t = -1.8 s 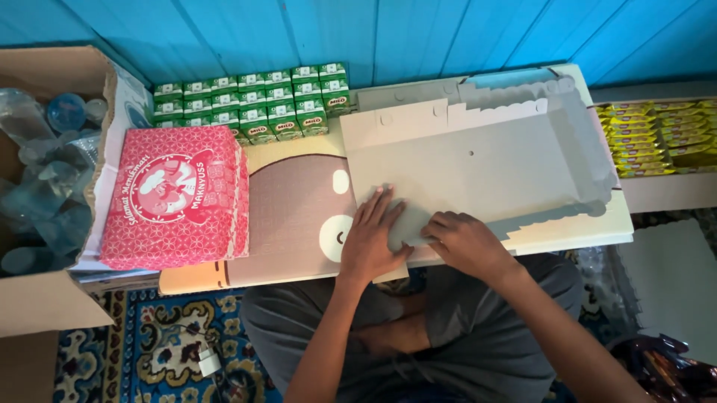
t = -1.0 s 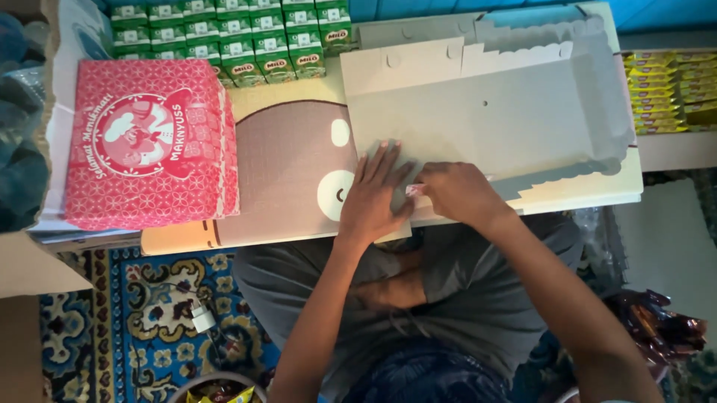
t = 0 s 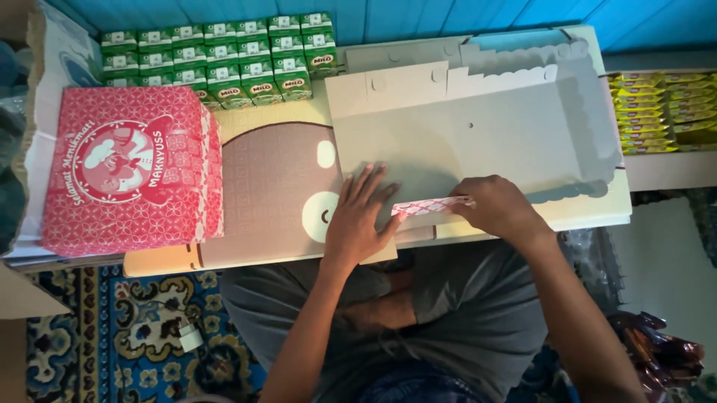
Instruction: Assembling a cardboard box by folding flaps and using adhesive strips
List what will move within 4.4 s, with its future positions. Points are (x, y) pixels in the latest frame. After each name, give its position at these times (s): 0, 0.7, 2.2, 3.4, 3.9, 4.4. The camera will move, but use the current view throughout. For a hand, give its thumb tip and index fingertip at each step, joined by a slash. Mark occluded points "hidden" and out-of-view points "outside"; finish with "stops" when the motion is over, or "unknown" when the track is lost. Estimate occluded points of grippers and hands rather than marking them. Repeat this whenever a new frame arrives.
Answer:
left hand: (405, 215)/(399, 185) (403, 215)/(395, 190) (404, 218)/(399, 185) (405, 215)/(402, 210) (406, 214)/(400, 206) (431, 206)/(429, 203)
right hand: (451, 207)/(454, 197) (467, 198)/(466, 185) (445, 204)/(444, 195) (460, 208)/(461, 200) (460, 204)/(457, 191) (458, 207)/(456, 195)

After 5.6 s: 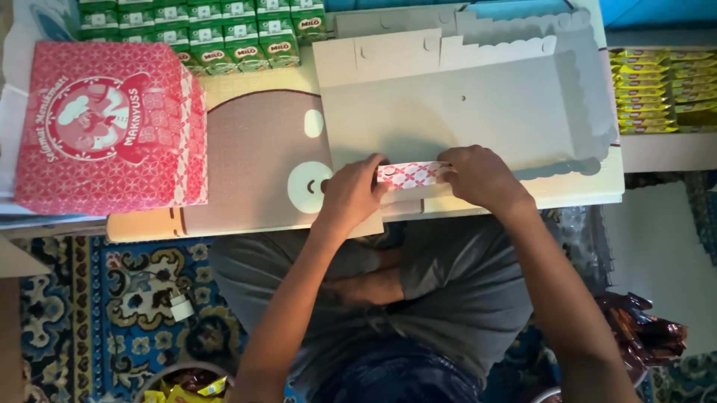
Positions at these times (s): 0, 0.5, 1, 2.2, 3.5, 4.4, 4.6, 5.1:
left hand: (387, 188)/(380, 159) (361, 238)/(357, 199) (351, 225)/(353, 201) (355, 195)/(345, 199) (354, 195)/(339, 202) (354, 203)/(344, 196) (357, 191)/(340, 195) (359, 192)/(339, 195)
right hand: (447, 177)/(443, 162) (426, 206)/(428, 179) (418, 226)/(427, 196) (355, 181)/(336, 128) (357, 183)/(334, 131) stops

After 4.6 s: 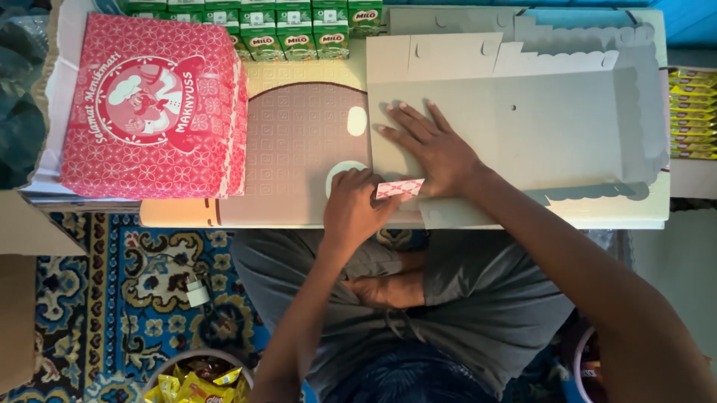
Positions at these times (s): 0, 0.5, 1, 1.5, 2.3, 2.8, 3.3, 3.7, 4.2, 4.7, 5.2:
right hand: (398, 185)/(379, 129) (396, 185)/(379, 128) (396, 181)/(378, 127) (396, 181)/(380, 128) (396, 182)/(381, 128) (396, 181)/(383, 128) (395, 183)/(380, 128) (397, 182)/(381, 128) (396, 181)/(380, 129) (434, 233)/(438, 194) (447, 206)/(441, 196)

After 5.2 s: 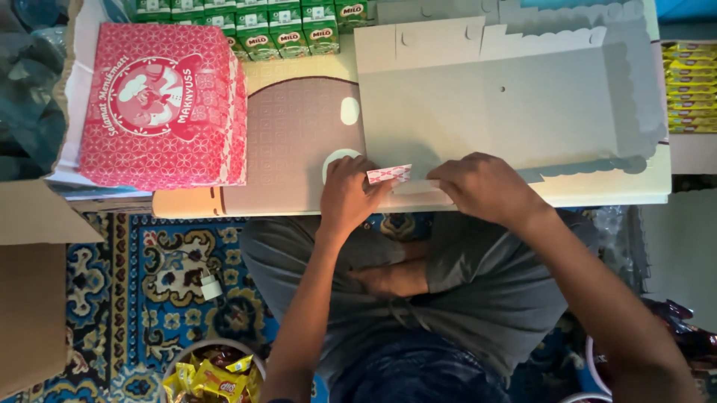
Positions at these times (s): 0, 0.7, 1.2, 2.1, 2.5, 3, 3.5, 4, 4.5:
right hand: (442, 186)/(436, 177) (438, 171)/(432, 164) stops

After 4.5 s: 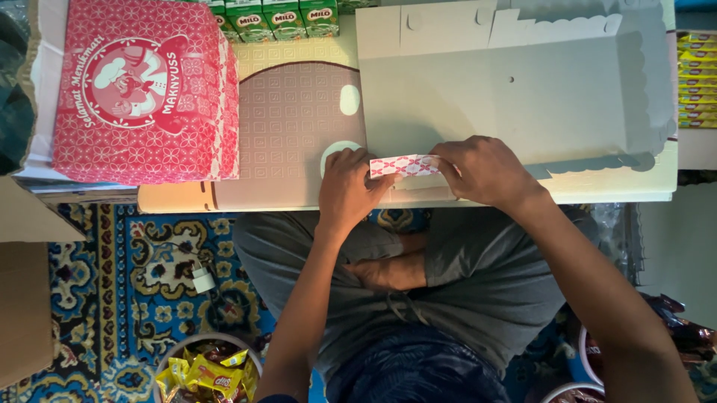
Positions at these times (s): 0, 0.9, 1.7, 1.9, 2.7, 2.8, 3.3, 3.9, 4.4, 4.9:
unfolded cardboard box with grey inside and pink patterned outside: (503, 93) (503, 92) (503, 92) (503, 93) (502, 94) (503, 93) (506, 94) (508, 90) (512, 90) (511, 74)
left hand: (399, 175)/(377, 168) (400, 175)/(375, 175) (399, 176)/(375, 174) (400, 176)/(375, 174) (400, 176)/(372, 179) (400, 176)/(372, 182) (400, 177)/(372, 181) (395, 181)/(380, 175) (399, 196)/(399, 181) (391, 199)/(399, 173)
right hand: (440, 163)/(433, 155) (441, 161)/(433, 152) (442, 158)/(437, 155) (442, 157)/(438, 156) (440, 155)/(438, 157) (441, 154)/(437, 156) (443, 153)/(436, 154) (439, 203)/(434, 178) (458, 294)/(451, 271) (489, 317)/(498, 290)

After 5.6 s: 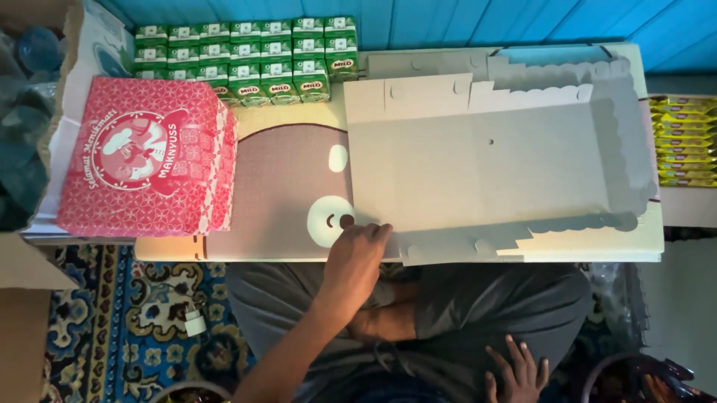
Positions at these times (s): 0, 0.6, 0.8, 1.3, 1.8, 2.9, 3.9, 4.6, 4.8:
unfolded cardboard box with grey inside and pink patterned outside: (484, 153) (484, 158) (486, 159) (491, 161) (495, 160) (509, 159) (519, 157) (529, 156) (529, 156)
left hand: (367, 251)/(382, 233) (367, 242)/(380, 227) (366, 245)/(381, 227) (426, 278)/(428, 242) (420, 248)/(428, 238) (488, 238)/(505, 229) (532, 229)/(546, 227) (664, 311)/(657, 312) outside
right hand: (486, 371)/(491, 351) (488, 372)/(492, 354) (488, 373)/(490, 355) (489, 376)/(492, 353) (486, 376)/(489, 352) (486, 378)/(486, 357) (485, 381)/(484, 364) (482, 375)/(482, 361) (479, 369)/(482, 356)

